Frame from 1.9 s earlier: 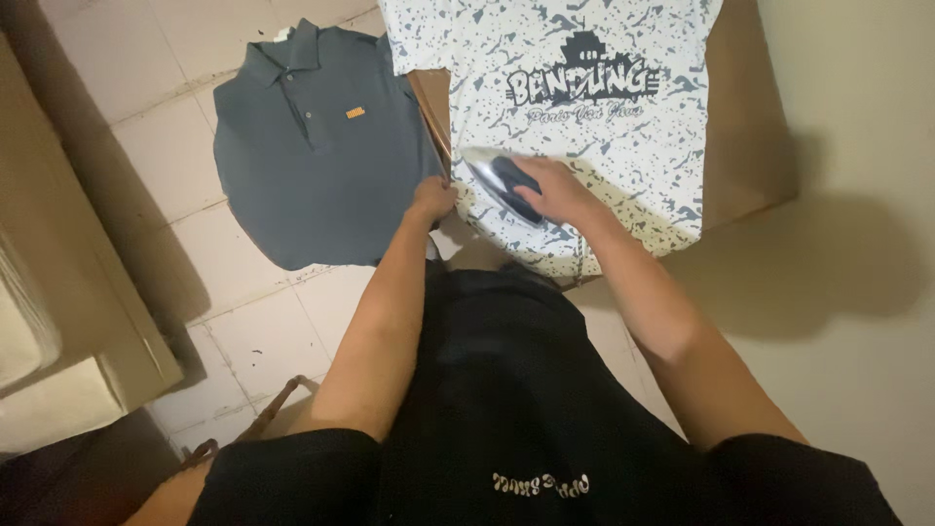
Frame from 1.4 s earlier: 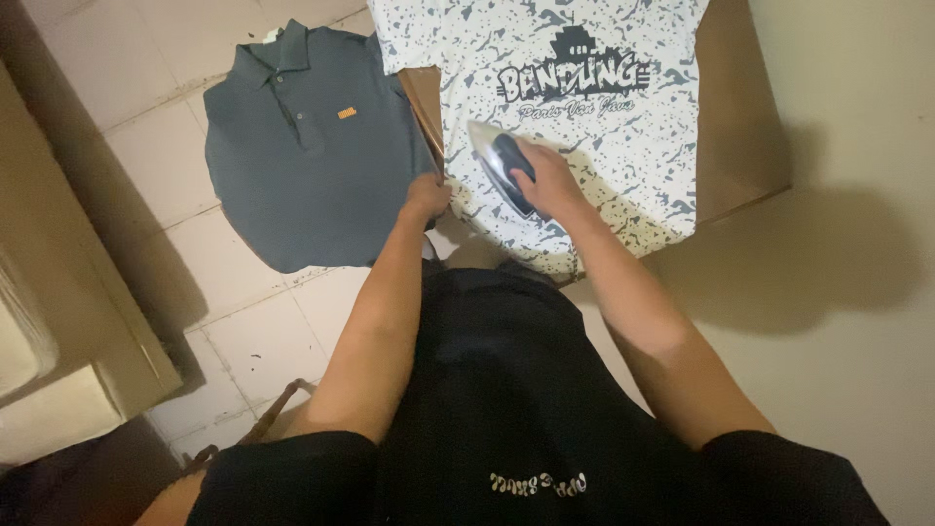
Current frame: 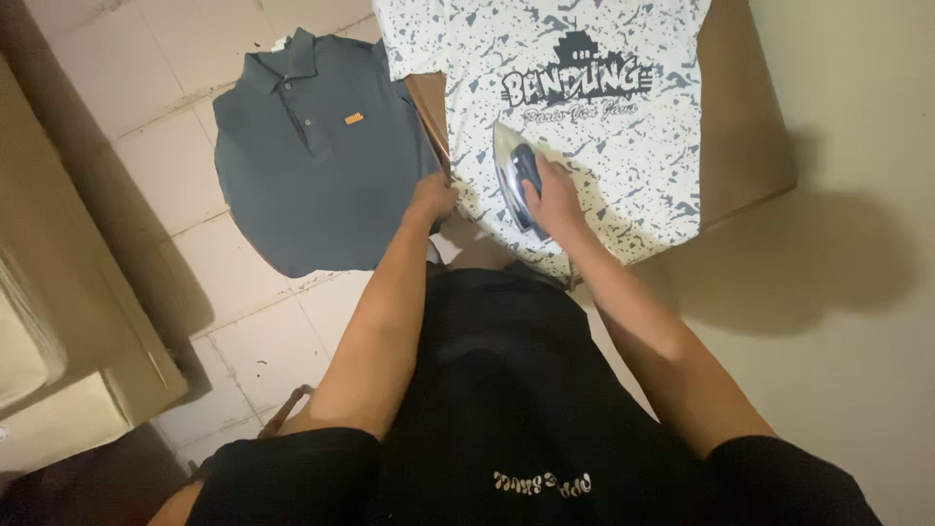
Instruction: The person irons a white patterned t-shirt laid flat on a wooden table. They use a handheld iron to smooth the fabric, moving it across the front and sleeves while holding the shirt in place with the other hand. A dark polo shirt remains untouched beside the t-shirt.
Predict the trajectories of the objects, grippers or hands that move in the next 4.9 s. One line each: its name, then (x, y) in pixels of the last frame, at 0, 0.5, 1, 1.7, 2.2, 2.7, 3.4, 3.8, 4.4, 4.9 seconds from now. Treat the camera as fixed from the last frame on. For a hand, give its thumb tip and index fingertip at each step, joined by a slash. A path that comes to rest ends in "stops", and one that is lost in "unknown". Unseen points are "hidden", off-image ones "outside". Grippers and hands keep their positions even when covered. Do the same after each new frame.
silver and dark blue iron: (520, 177) (506, 184) (511, 178) (501, 194) (508, 187) (511, 182) (519, 197) (516, 191) stops
white patterned t-shirt: (576, 105) (570, 105) (575, 102) (570, 101) (569, 90) (574, 82) (594, 73) (585, 92) (577, 84) (584, 77)
left hand: (453, 189)/(447, 185) (455, 187)/(447, 185) (455, 190)/(450, 189) (462, 194)/(452, 190) (471, 206)/(464, 206) (472, 220)/(469, 222) (464, 221)/(462, 230) (461, 214)/(455, 218) (453, 225)/(446, 231) (453, 220)/(446, 229)
right hand: (527, 183)/(538, 154) (515, 193)/(517, 156) (519, 189)/(523, 150) (511, 197)/(511, 162) (522, 197)/(518, 163) (521, 189)/(519, 154) (531, 201)/(514, 175) (530, 192)/(512, 165) (527, 178)/(519, 149) (523, 184)/(512, 155)

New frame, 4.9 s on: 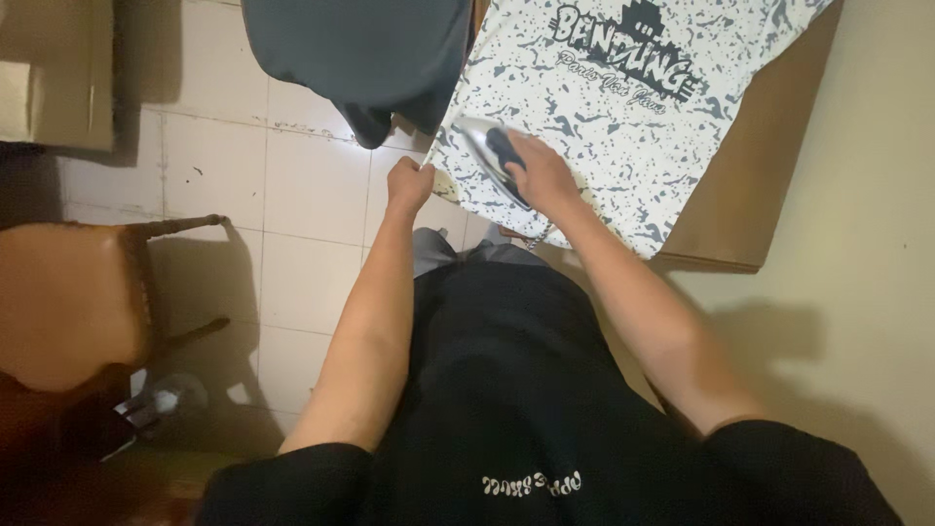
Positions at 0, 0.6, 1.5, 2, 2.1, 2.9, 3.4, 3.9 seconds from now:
silver and dark blue iron: (495, 159) (497, 144) (508, 134) (496, 151) (493, 152) (465, 89) (491, 77) (536, 38)
white patterned t-shirt: (606, 80) (596, 77) (586, 84) (580, 84) (575, 88) (547, 104) stops
left hand: (428, 166)/(419, 172) (440, 150)/(436, 150) (449, 155)/(449, 146) (444, 149)/(443, 135) (442, 148)/(441, 134) (408, 97)/(406, 80) (436, 72)/(440, 46) (454, 58)/(468, 6)
right hand: (507, 163)/(508, 127) (507, 153)/(516, 117) (512, 142)/(530, 110) (496, 155)/(520, 129) (494, 151)/(518, 125) (471, 89)/(500, 64) (495, 73)/(523, 48) (544, 39)/(575, 4)

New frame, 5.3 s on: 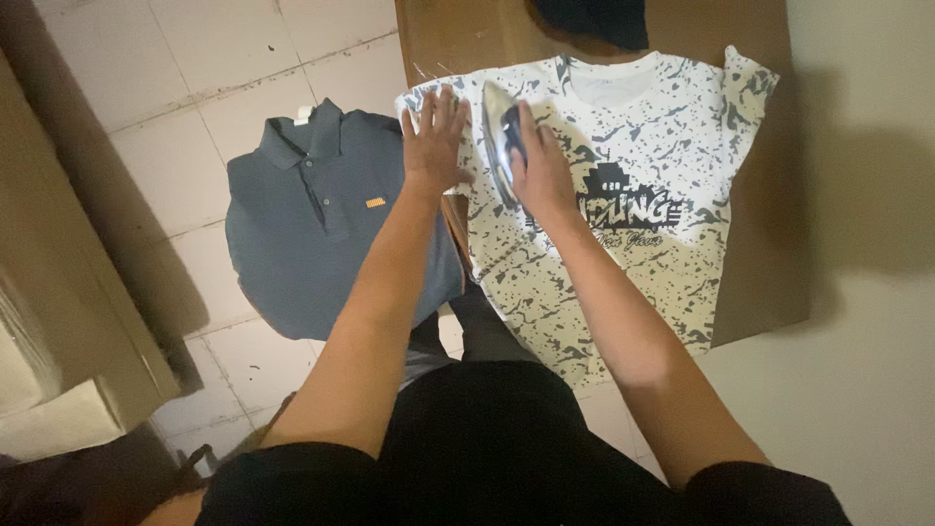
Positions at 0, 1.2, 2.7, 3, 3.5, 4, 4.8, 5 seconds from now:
silver and dark blue iron: (505, 146) (495, 162) (483, 182) (484, 177) (488, 159) (480, 159) (493, 147) (493, 151)
left hand: (473, 186)/(462, 99) (433, 205)/(437, 101) (422, 212)/(433, 110) (423, 214)/(433, 111) (425, 209)/(428, 104) (424, 214)/(428, 108) (440, 166)/(422, 88) (444, 124)/(450, 79)
right hand: (517, 154)/(526, 99) (511, 169)/(508, 120) (498, 183)/(486, 138) (498, 178)/(492, 131) (499, 157)/(502, 111) (492, 159)/(490, 113) (506, 148)/(524, 103) (507, 152)/(525, 108)

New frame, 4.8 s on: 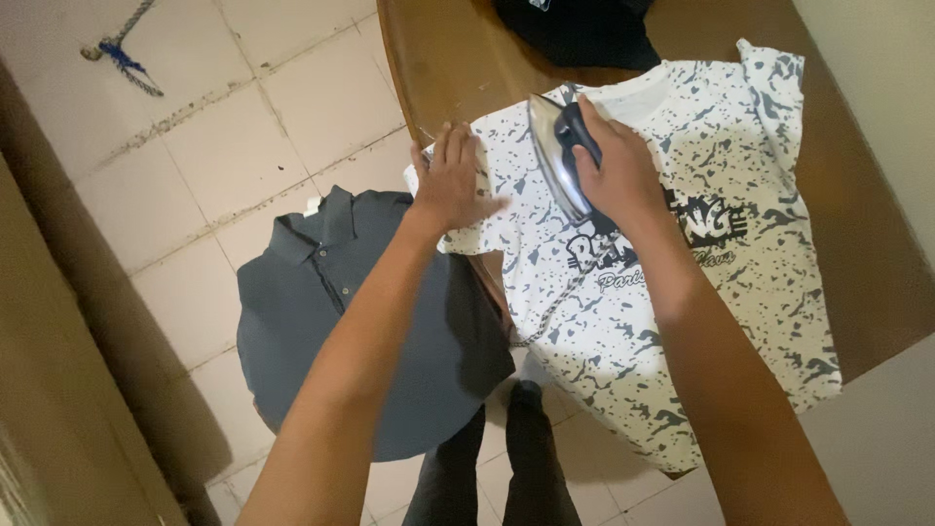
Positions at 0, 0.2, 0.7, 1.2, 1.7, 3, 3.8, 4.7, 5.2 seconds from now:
silver and dark blue iron: (564, 156) (565, 160) (553, 167) (561, 154) (547, 171) (558, 162) (575, 165) (564, 183) (569, 171)
left hand: (503, 207)/(468, 135) (499, 160)/(496, 114) (494, 168)/(489, 113) (489, 169)/(483, 110) (484, 166)/(479, 108) (470, 167)/(474, 132) (509, 242)/(480, 141) stops
right hand: (579, 151)/(588, 96) (582, 155)/(591, 101) (572, 165)/(573, 110) (580, 150)/(593, 95) (569, 172)/(563, 118) (571, 153)/(567, 99) (586, 154)/(569, 105) (586, 179)/(558, 139) (581, 163)/(563, 115)

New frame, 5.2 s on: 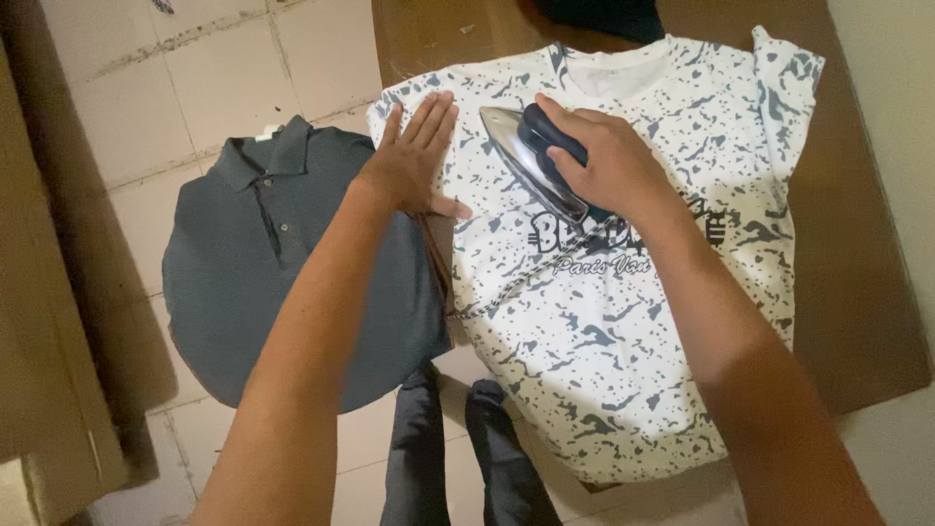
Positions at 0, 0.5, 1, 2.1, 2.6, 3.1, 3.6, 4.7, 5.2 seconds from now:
silver and dark blue iron: (538, 159) (552, 176) (545, 178) (545, 183) (537, 181) (542, 174) (571, 159) (536, 120) (521, 136)
left hand: (466, 227)/(450, 110) (476, 219)/(457, 137) (466, 245)/(455, 131) (464, 244)/(456, 127) (463, 241)/(455, 124) (474, 240)/(461, 125) (479, 134)/(469, 78) (469, 141)/(454, 77) (473, 145)/(458, 80)
right hand: (553, 152)/(539, 94) (569, 170)/(564, 109) (557, 167)/(550, 111) (564, 173)/(551, 122) (561, 179)/(548, 123) (558, 165)/(553, 107) (585, 134)/(611, 78) (551, 108)/(574, 48) (542, 134)/(546, 77)

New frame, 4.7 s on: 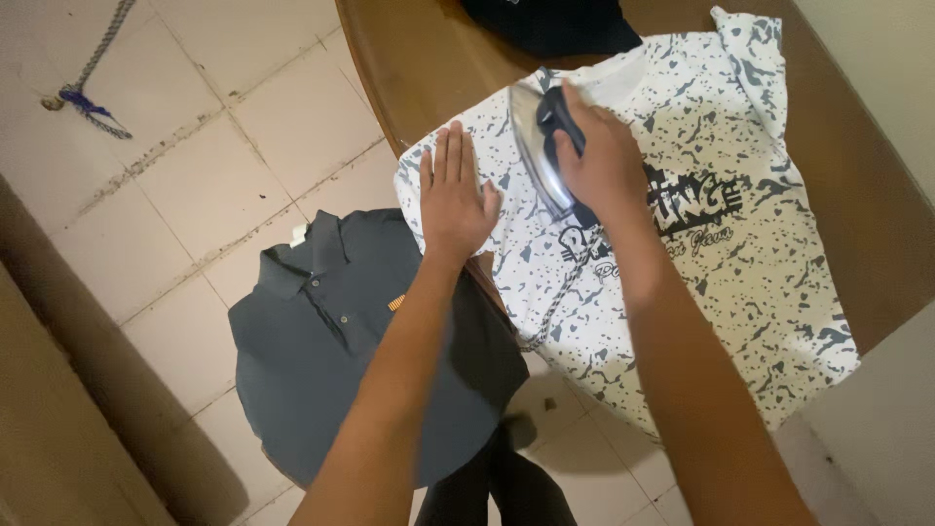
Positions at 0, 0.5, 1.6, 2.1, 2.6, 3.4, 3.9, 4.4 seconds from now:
silver and dark blue iron: (548, 150) (537, 168) (574, 163) (647, 162) (643, 166) (637, 173) (628, 157) (643, 168)
left hand: (488, 185)/(460, 131) (492, 187)/(465, 133) (495, 178)/(470, 127) (562, 174)/(538, 130) (564, 172)/(538, 128) (550, 172)/(533, 128) (541, 177)/(524, 146) (536, 201)/(522, 157)
right hand: (560, 136)/(568, 79) (557, 162)/(548, 110) (584, 155)/(580, 98) (657, 151)/(657, 94) (656, 164)/(643, 110) (656, 170)/(629, 125) (643, 145)/(638, 102) (658, 154)/(640, 121)

